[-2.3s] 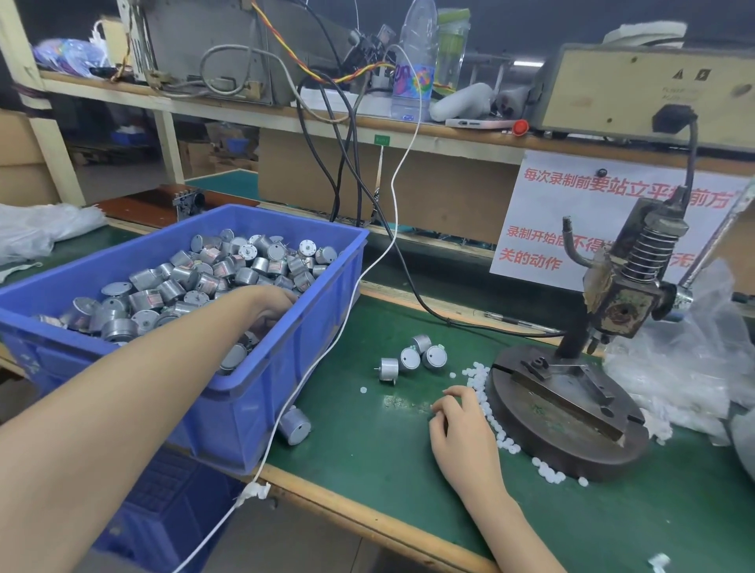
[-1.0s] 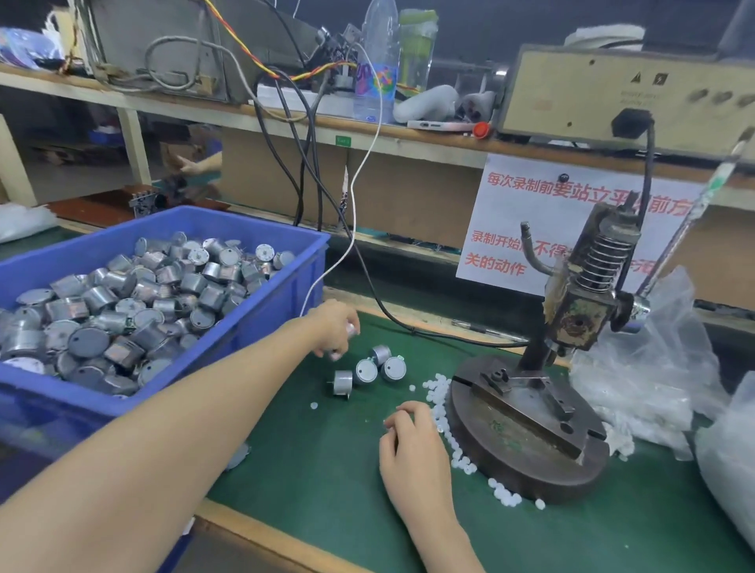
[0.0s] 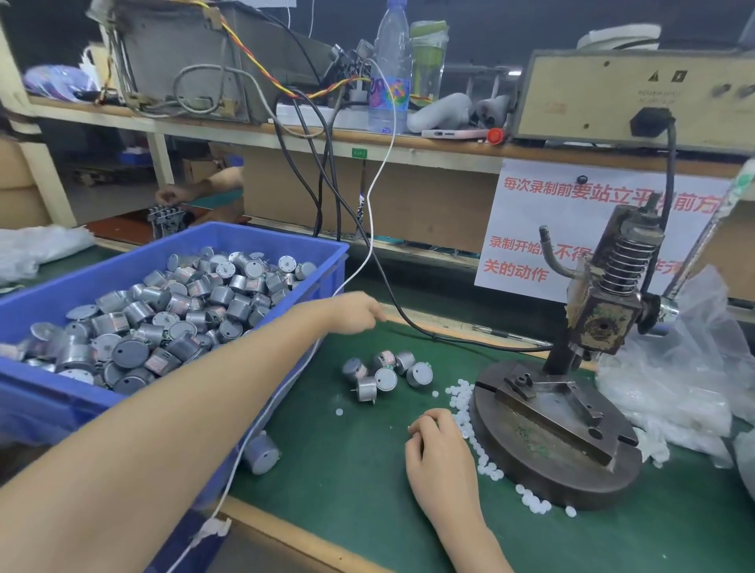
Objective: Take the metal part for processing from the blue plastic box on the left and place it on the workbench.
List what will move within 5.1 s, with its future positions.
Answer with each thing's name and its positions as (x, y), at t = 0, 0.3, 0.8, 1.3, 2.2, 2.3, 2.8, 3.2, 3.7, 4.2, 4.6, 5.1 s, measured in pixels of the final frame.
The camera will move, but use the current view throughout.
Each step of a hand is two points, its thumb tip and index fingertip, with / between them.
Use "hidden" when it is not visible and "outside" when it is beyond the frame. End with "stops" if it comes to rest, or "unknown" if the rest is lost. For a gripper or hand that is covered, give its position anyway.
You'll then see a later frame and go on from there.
handful of small silver motors: hidden hidden hidden hidden hidden hidden hidden (261, 316) (251, 287) (392, 328) (365, 339) (379, 341)
left hand: (367, 318)/(384, 315) (290, 252)/(302, 256) (269, 326)/(263, 283) (262, 303)/(263, 292) (268, 310)/(259, 289) (266, 318)/(260, 304) (265, 324)/(256, 323) (259, 329)/(261, 334) (253, 289)/(252, 286) (386, 338)/(391, 320) (377, 351)/(379, 334) (401, 334)/(373, 338)
right hand: (418, 427)/(413, 429) (418, 428)/(411, 428) (413, 438)/(409, 438) (408, 445)/(404, 445) (407, 452)/(405, 449) (408, 453)/(405, 449) (411, 435)/(408, 439) (411, 428)/(407, 431) (411, 429)/(407, 430) (390, 471)/(399, 456) (391, 484)/(403, 461) (389, 486)/(401, 463)

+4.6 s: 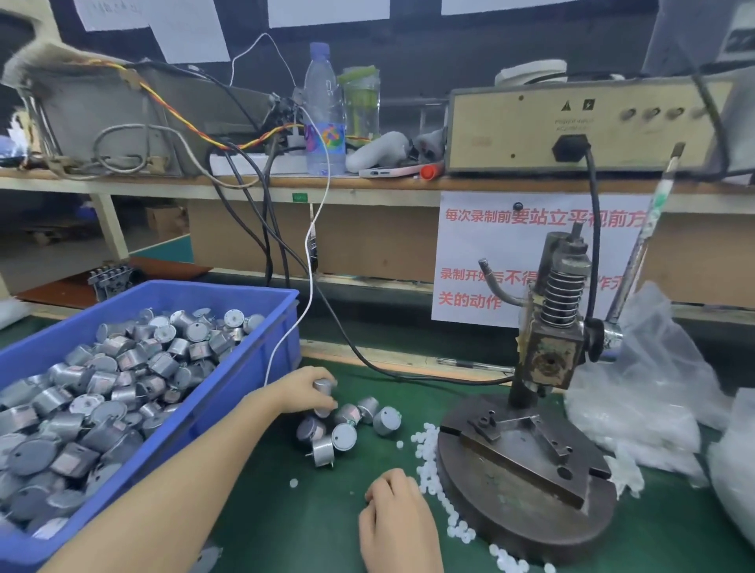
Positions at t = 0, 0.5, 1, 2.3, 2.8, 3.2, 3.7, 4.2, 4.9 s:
handful of small silver motors: (321, 392) (336, 393) (333, 396) (316, 409) stops
handful of small silver motors: hidden hidden hidden hidden hidden hidden (109, 443) (201, 371) (296, 480)
left hand: (335, 403)/(338, 383) (360, 381)/(332, 387) (333, 375)/(338, 383) (158, 430)/(148, 375) (147, 426)/(138, 405) unknown
right hand: (356, 563)/(365, 535) (354, 566)/(363, 538) (353, 569)/(364, 537) (369, 490)/(365, 495) (371, 490)/(366, 489) stops

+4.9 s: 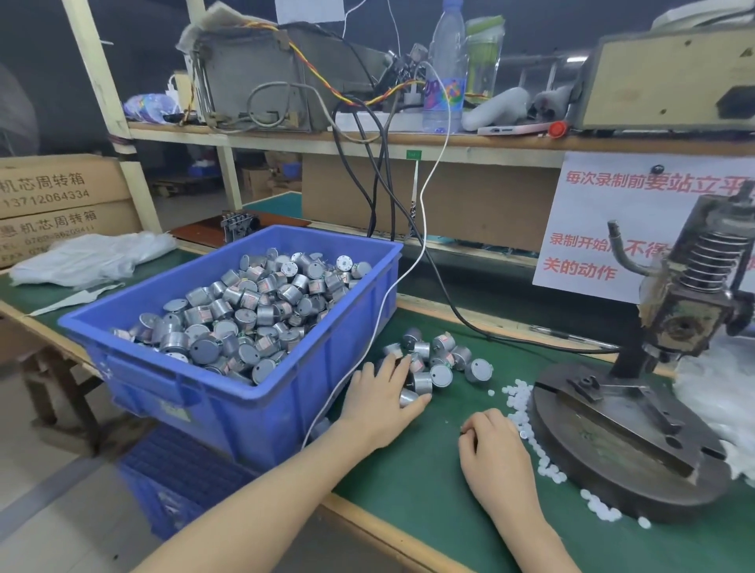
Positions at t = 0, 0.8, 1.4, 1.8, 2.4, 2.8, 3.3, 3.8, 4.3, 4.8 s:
handful of small silver motors: (407, 397) (410, 412) stops
small silver motor: (320, 428) (349, 410) (369, 399) (378, 388) (390, 374) (385, 382) (379, 391) stops
left hand: (425, 392)/(405, 351) (328, 428)/(333, 420) (345, 390)/(363, 381) (369, 414)/(387, 369) (385, 406)/(380, 356) (406, 328)/(421, 325) (287, 358)/(293, 358) (271, 376)/(298, 363) (263, 387)/(286, 382) (266, 372)/(271, 382)

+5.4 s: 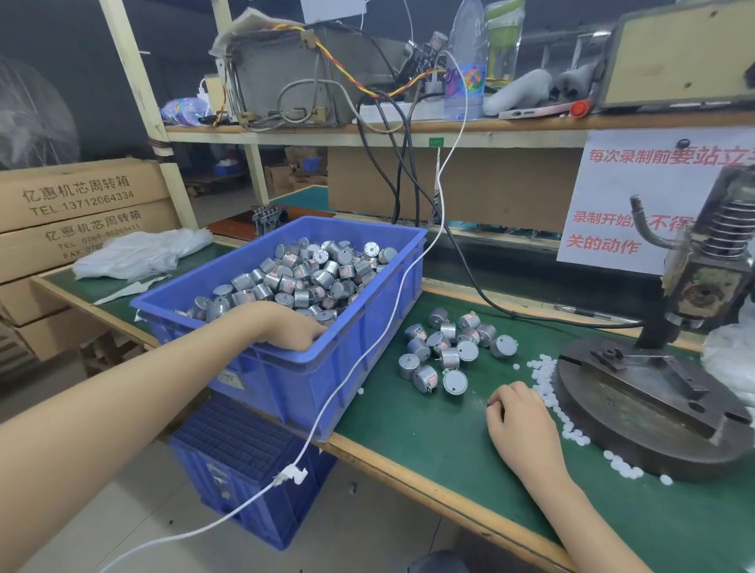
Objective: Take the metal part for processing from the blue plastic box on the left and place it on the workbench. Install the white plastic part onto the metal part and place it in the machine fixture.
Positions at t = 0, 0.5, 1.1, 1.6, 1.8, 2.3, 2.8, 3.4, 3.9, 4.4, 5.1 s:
handful of small silver motors: hidden hidden (316, 311) (490, 292) (519, 360) (488, 375) (488, 371) stops
small silver motor: hidden hidden hidden hidden hidden hidden hidden (544, 414) (616, 433) (621, 427) (598, 435)
left hand: (309, 345)/(317, 358) (311, 342)/(312, 350) (325, 327)/(331, 315) (491, 314)/(503, 290) (518, 384)/(524, 356) (483, 386)/(492, 358) (508, 388)/(492, 382) (560, 411)/(547, 415) (568, 414)/(575, 422) (574, 479)/(572, 463) (559, 421)/(561, 427)
right hand: (497, 397)/(493, 400) (498, 400)/(494, 404) (499, 397)/(495, 401) (500, 398)/(495, 401) (519, 396)/(516, 407) (520, 394)/(512, 393) (509, 395)/(504, 402) (536, 451)/(537, 396) (595, 423)/(609, 409) (606, 417)/(614, 402) (579, 422)/(585, 399)

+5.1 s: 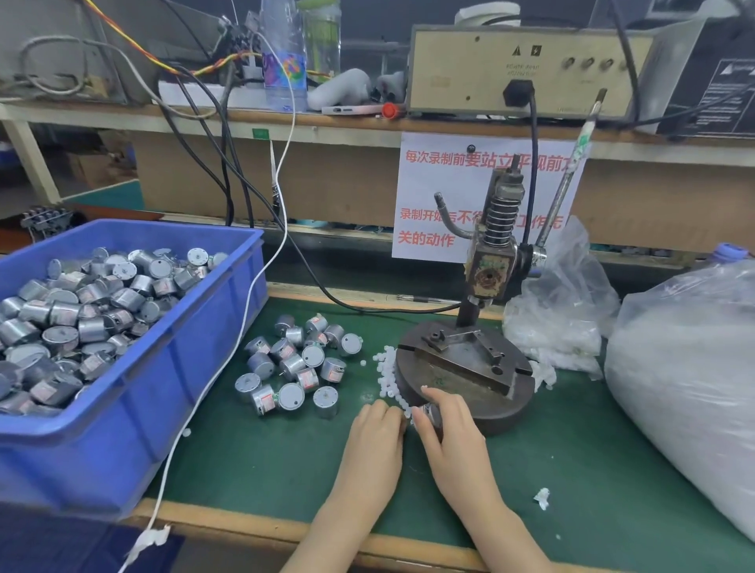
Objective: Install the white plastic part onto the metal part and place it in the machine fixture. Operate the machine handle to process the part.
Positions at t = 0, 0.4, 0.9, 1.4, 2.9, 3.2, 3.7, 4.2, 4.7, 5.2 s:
press lever handle: (572, 167) (572, 167) (572, 167) (572, 167) (572, 167) (572, 167) (572, 167) (572, 167) (575, 164) (617, 204)
small silver motor: (428, 416) (413, 418) (405, 419) (386, 419) (394, 436) (408, 448) (463, 361) (467, 341) stops
small white plastic gear: hidden (399, 429) (387, 438) (385, 435) hidden (401, 452) hidden hidden hidden hidden
left hand: (398, 410)/(403, 414) (386, 413)/(393, 405) (388, 430)/(389, 427) (338, 422)/(363, 403) (337, 425)/(362, 408) (337, 425)/(362, 408) (339, 423)/(363, 411) stops
right hand: (413, 408)/(417, 384) (402, 415)/(403, 380) (402, 412)/(402, 380) (385, 405)/(387, 376) (372, 430)/(388, 404) (395, 455)/(405, 421) (450, 361)/(468, 345) (452, 337)/(480, 325) (536, 221)/(532, 211) (564, 214)/(575, 208)

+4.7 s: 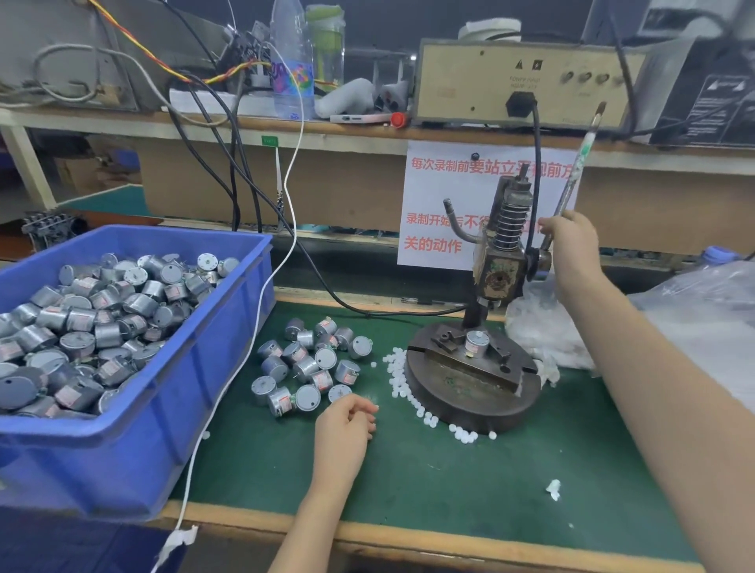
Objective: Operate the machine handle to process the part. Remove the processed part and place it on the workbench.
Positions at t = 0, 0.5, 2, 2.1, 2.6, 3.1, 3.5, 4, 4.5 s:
press lever handle: (578, 172) (621, 210) (581, 172) stops
small silver motor: (477, 344) (477, 344) (512, 402) (521, 416) (526, 444) (533, 445) stops
small silver motor: (340, 395) (340, 395) hidden (341, 396) (343, 395) (351, 395) (416, 421) (458, 404) (456, 405)
left hand: (353, 420)/(377, 413) (352, 420)/(377, 413) (348, 404)/(359, 400) (339, 407)/(343, 393) (350, 407)/(342, 382) (367, 398)/(357, 382) (419, 434)/(425, 408) (423, 426)/(422, 392) (420, 422)/(416, 403)
right hand: (542, 226)/(537, 216) (571, 220)/(582, 214) (494, 396)/(510, 367) (500, 411)/(513, 384) (501, 436)/(511, 407) (409, 425)/(404, 404) (409, 417)/(402, 397) (447, 396)/(457, 385) (445, 397)/(453, 390)

